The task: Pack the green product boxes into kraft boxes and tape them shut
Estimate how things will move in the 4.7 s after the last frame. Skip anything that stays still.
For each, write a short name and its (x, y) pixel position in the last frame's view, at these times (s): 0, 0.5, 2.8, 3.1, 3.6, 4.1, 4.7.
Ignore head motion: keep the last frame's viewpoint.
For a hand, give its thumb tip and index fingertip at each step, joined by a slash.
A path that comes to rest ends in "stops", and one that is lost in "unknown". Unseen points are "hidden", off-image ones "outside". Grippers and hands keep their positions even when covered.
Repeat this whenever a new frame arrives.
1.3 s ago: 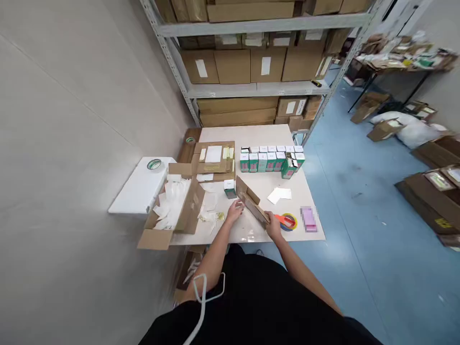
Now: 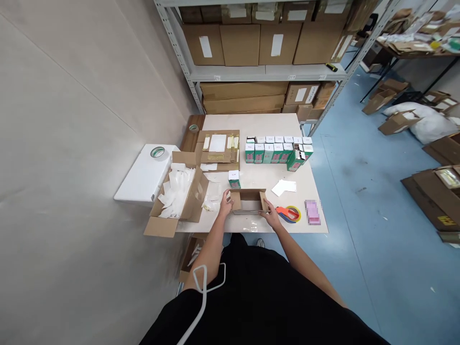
small kraft box: (248, 202) (247, 203) (248, 203) (258, 203) (257, 200) (256, 206) (257, 207)
orange and blue tape dispenser: (289, 214) (289, 214) (301, 211) (295, 204) (287, 202) (288, 204) (274, 205)
left hand: (234, 200)/(230, 189) (230, 200)/(231, 196) (238, 198)/(231, 191) (248, 197)/(241, 190) (246, 194)/(239, 187) (243, 198)/(239, 191) (250, 199)/(245, 194)
right hand: (260, 212)/(264, 198) (257, 212)/(260, 200) (297, 216)/(298, 214) (291, 209)/(295, 210) (282, 208)/(290, 211) (283, 211)/(288, 212) (272, 212)/(274, 209)

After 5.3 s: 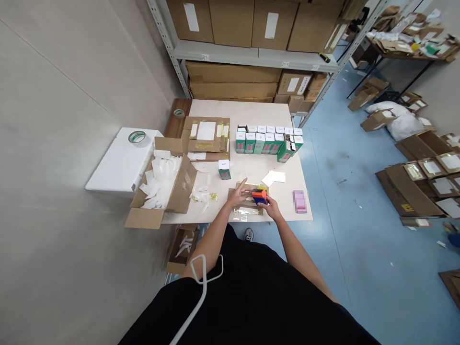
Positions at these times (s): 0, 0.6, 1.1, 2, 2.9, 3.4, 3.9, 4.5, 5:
orange and blue tape dispenser: (260, 196) (256, 197) (255, 192) (249, 190) (250, 190) (265, 194) (277, 195) (283, 198) (281, 199)
left hand: (246, 199)/(246, 179) (243, 187)/(243, 186) (232, 186)/(231, 186) unknown
right hand: (258, 202)/(259, 199) (256, 204)/(256, 199) (255, 190)/(255, 188) (249, 188)/(251, 187) (250, 190)/(256, 190) (262, 193)/(269, 193) (276, 195)/(282, 195) (280, 198)/(287, 198) (282, 199)/(285, 201)

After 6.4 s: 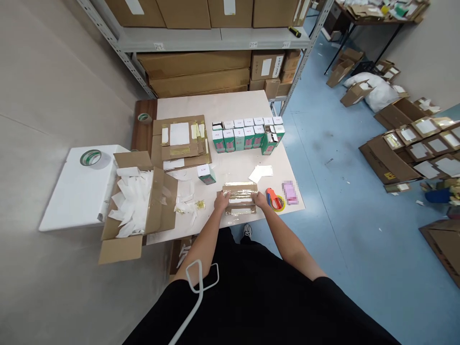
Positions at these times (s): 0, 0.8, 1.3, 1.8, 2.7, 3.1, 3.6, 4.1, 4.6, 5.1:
small kraft box: (240, 198) (237, 187) (237, 197) (239, 194) (241, 194) (240, 194) (224, 200) (209, 218) (169, 241) (173, 242)
left hand: (230, 192)/(224, 191) (217, 186)/(212, 181) (227, 192)/(218, 187) (221, 196)/(210, 189) (236, 206)/(232, 205) (231, 207)/(232, 209) (218, 217)/(218, 216) (211, 233)/(209, 232) (186, 249)/(185, 251) (183, 253)/(183, 255)
right hand: (253, 193)/(255, 197) (257, 188)/(257, 182) (251, 193)/(254, 190) (259, 193)/(259, 190) (251, 208)/(251, 197) (254, 203)/(253, 203) (241, 208)/(241, 198) (228, 214)/(224, 204) (172, 220)/(163, 207) (145, 207)/(140, 198)

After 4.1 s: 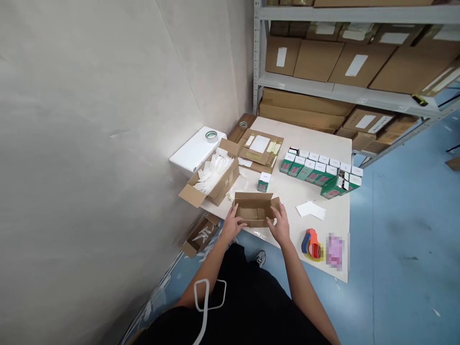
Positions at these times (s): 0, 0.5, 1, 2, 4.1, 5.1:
small kraft box: (254, 210) (218, 206) (215, 209) (227, 212) (270, 194) (270, 194)
green product box: (264, 182) (264, 182) (264, 182) (264, 182) (253, 178) (278, 200)
bunch of white padding strips: hidden hidden hidden (218, 173) (273, 199) hidden
left hand: (245, 224)/(243, 222) (222, 222)/(220, 223) (219, 223)/(218, 224) (226, 227)/(226, 227) (252, 178)/(249, 170) (265, 192)/(266, 185)
right hand: (269, 217)/(270, 208) (229, 194)/(230, 181) (215, 176)/(215, 169) (219, 175)/(216, 169) (255, 176)/(254, 175) (288, 203)/(298, 203)

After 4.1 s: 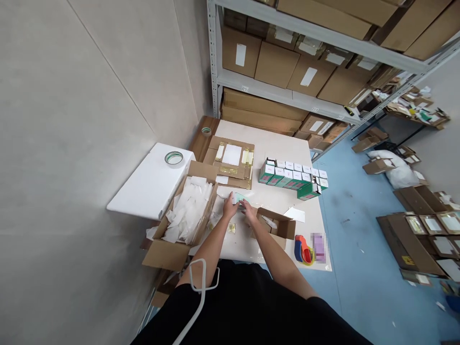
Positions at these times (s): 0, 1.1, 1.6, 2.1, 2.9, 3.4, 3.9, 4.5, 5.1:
small kraft box: (274, 225) (274, 225) (278, 228) (295, 236) (265, 253) (228, 258) (215, 258) (214, 253) (229, 253)
green product box: (238, 200) (272, 221) (270, 226) (277, 235) (255, 246) (231, 251) (222, 251) (223, 248) (231, 246)
left hand: (239, 202)/(233, 193) (260, 218)/(257, 208) (262, 240)/(261, 225) unknown
right hand: (243, 201)/(240, 199) (286, 225)/(291, 220) (291, 229)/(293, 221) (290, 234)/(285, 227) (249, 231)/(245, 227) (209, 214)/(200, 214) (196, 194)/(186, 190) (203, 205)/(201, 197) (210, 205)/(205, 204)

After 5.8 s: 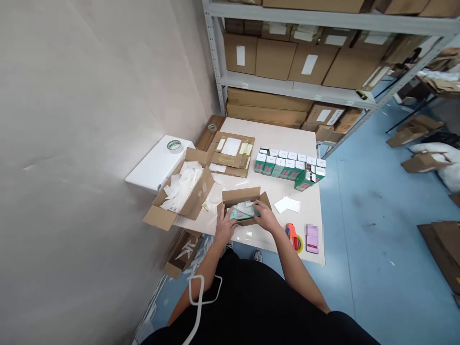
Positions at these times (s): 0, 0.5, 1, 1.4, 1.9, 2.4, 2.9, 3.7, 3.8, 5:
small kraft box: (243, 207) (256, 202) (253, 208) (256, 209) (254, 206) (255, 205) (257, 207) (252, 205) (252, 205) (252, 209)
orange and blue tape dispenser: (293, 238) (293, 238) (293, 238) (293, 238) (293, 238) (293, 238) (293, 238) (295, 235) (293, 235) (263, 210)
green product box: (242, 214) (255, 207) (252, 209) (256, 210) (253, 208) (254, 205) hidden hidden hidden hidden
bunch of white padding strips: (245, 207) (257, 203) (255, 205) (257, 205) (254, 205) hidden hidden hidden hidden hidden
left hand: (237, 223)/(237, 224) (248, 215)/(248, 214) (238, 211)/(232, 197) (240, 226)/(245, 207) (241, 223)/(245, 207) (240, 210)/(239, 195) (247, 210)/(251, 196) (245, 216)/(247, 200) (246, 216)/(247, 200) (248, 209)/(252, 200)
right hand: (255, 216)/(250, 206) (265, 212)/(267, 202) (269, 222)/(277, 212) (267, 224)/(274, 211) (262, 226)/(266, 216) (267, 214)/(275, 212) (267, 214)/(275, 210) (286, 233)/(288, 234) (280, 236)/(288, 234) (258, 219)/(261, 211)

